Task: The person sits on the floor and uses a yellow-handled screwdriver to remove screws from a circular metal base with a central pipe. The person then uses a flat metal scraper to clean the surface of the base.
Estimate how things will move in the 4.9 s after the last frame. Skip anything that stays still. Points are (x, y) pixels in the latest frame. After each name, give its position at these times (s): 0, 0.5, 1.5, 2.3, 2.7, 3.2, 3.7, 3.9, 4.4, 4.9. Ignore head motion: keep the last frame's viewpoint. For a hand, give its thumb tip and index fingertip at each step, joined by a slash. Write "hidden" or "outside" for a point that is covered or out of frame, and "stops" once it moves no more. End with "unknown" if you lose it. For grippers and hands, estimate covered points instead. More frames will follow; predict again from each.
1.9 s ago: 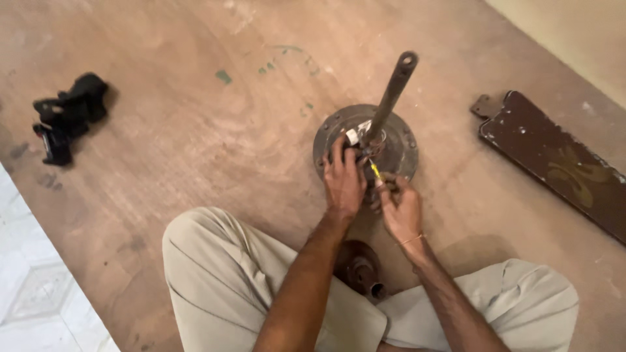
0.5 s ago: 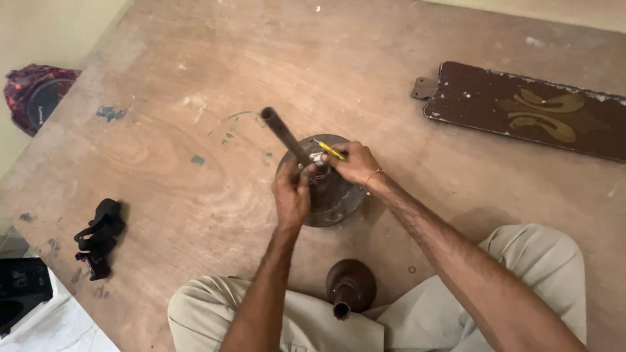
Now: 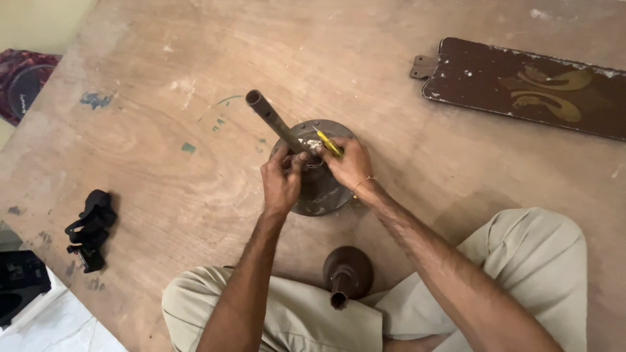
round metal fan motor base with central pipe: (312, 162) (312, 165) (294, 180) (288, 186) (299, 172) (304, 162) stops
yellow-handled screwdriver: (329, 143) (331, 145) (287, 115) (273, 130) (335, 150) (337, 176) (332, 174) (331, 174) (326, 172) (326, 171)
left hand: (303, 153)/(298, 141) (305, 156)/(298, 140) (307, 168)/(297, 161) (297, 173)/(291, 160) (305, 169)/(290, 158) (319, 172)/(295, 151) (317, 170)/(293, 149) (317, 171)/(293, 150) (319, 171)/(294, 149) (313, 163)/(297, 152)
right hand: (318, 149)/(323, 145) (322, 148)/(326, 145) (261, 138)/(282, 123) (261, 144)/(250, 134) (336, 153)/(331, 151) (334, 179)/(334, 165) (334, 180)/(331, 165) (335, 180)/(331, 167) (332, 179)/(326, 166) (331, 181)/(324, 169)

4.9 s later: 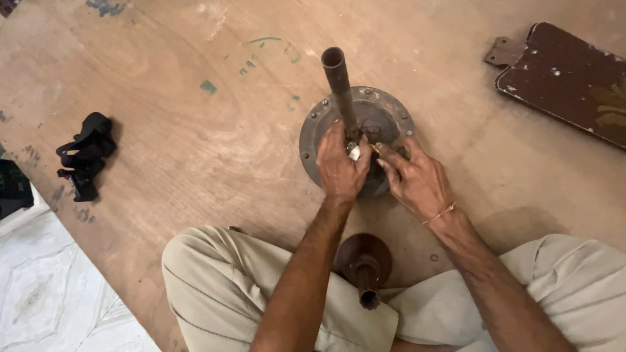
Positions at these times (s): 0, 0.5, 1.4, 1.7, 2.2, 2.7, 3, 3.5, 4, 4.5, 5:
round metal fan motor base with central pipe: (354, 136) (355, 135) (356, 136) (357, 138) (360, 145) (364, 134) (366, 149) (382, 150) (396, 157) (373, 161) (380, 153)
yellow-handled screwdriver: (379, 151) (385, 159) (379, 157) (385, 157) (462, 149) (433, 147) (426, 184) (441, 171) (494, 173) (473, 160) (472, 170)
left hand: (364, 137)/(346, 120) (364, 138)/(347, 121) (367, 141)/(344, 121) (367, 143)/(346, 124) (371, 150)/(358, 133) (380, 168)/(337, 131) (389, 114)/(369, 113) (405, 99)/(392, 120) outside/(387, 31) outside/(406, 62) (417, 21)/(387, 81)
right hand: (383, 163)/(377, 148) (379, 164)/(375, 144) (382, 164)/(373, 144) (378, 157)/(376, 148) (445, 151)/(452, 144) (412, 147)/(418, 155) (403, 177)/(407, 183) (424, 165)/(421, 172) (506, 135)/(484, 163) (441, 165)/(437, 165) (434, 180)/(438, 179)

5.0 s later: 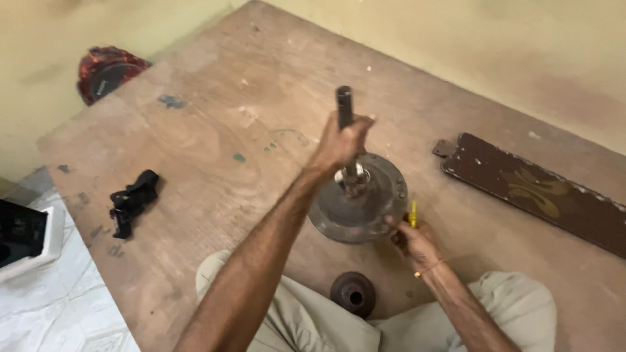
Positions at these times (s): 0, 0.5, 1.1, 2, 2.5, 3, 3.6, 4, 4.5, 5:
round metal fan motor base with central pipe: (355, 190) (352, 194) (344, 193) (340, 188) (337, 184) (345, 189) stops
yellow-handled screwdriver: (413, 214) (397, 218) (387, 224) (385, 202) (406, 206) (407, 200) (397, 191) (387, 188) (386, 194) (380, 191)
left hand: (374, 116)/(361, 139) (364, 132)/(357, 153) (361, 144)/(351, 163) (347, 183)/(341, 173) (359, 196)/(346, 179) (376, 208)/(377, 199) (379, 211)/(379, 199) (377, 220)/(379, 198) stops
right hand: (389, 219)/(392, 221) (379, 221)/(381, 225) (371, 226)/(371, 225) (382, 205)/(383, 201) (402, 211)/(402, 206) (403, 201)/(411, 193) (395, 189)/(403, 186) (383, 191)/(389, 184) (393, 195)/(386, 188) (379, 191)/(380, 183)

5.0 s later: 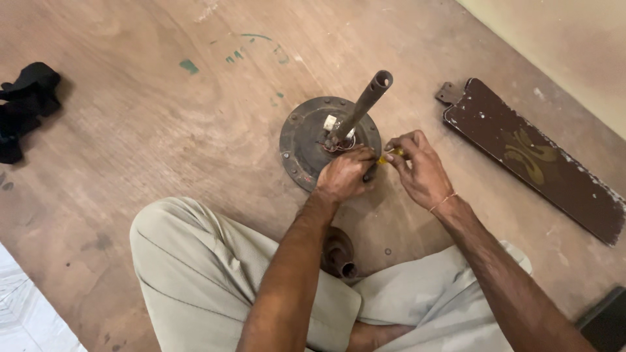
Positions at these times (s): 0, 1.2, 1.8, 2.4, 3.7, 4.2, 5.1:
round metal fan motor base with central pipe: (334, 144) (330, 142) (332, 138) (332, 134) (336, 131) stops
yellow-handled screwdriver: (388, 156) (390, 141) (391, 137) (390, 131) (389, 140) (393, 137) (392, 135)
left hand: (369, 185)/(373, 160) (371, 173)/(375, 150) (349, 198)/(371, 154) (343, 192)/(371, 156) (342, 192)/(372, 143) (346, 192)/(370, 145) (348, 188)/(372, 142)
right hand: (387, 156)/(389, 147) (395, 140)/(393, 121) (402, 140)/(395, 125) (400, 127)/(395, 111) (395, 138)/(393, 127) (395, 137)/(397, 124) (403, 136)/(400, 121)

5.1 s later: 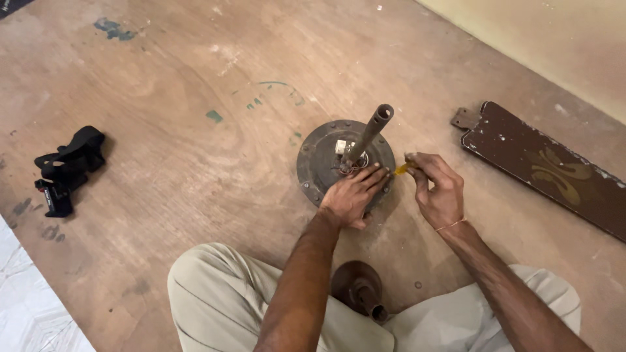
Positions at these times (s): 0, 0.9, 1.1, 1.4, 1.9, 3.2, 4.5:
yellow-handled screwdriver: (403, 168) (404, 168) (404, 165) (400, 167) (401, 166) (426, 153) hidden
right hand: (415, 168)/(410, 155) (414, 168)/(408, 152) (400, 172)/(404, 154) (412, 167)/(405, 154) (403, 163)/(406, 150) (434, 140)/(425, 134) (397, 173)/(396, 158)

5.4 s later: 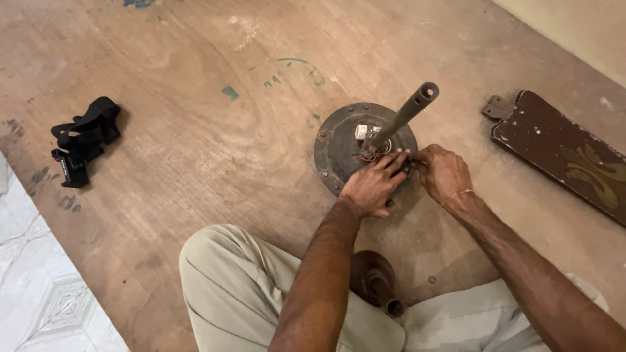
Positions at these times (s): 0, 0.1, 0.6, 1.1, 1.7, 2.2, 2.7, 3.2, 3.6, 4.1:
small metal screw: (414, 161) (412, 162) (412, 161) (412, 161) (410, 161) (410, 161) (415, 156) (422, 189) (402, 208) (403, 210)
right hand: (418, 164)/(412, 156) (420, 166)/(410, 158) (418, 162)/(410, 156) (420, 160)/(411, 159) (412, 163)/(410, 156) (427, 168)/(411, 162) (431, 163)/(418, 157) (423, 190)/(425, 189) (406, 210)/(404, 203) (403, 217)/(406, 188)

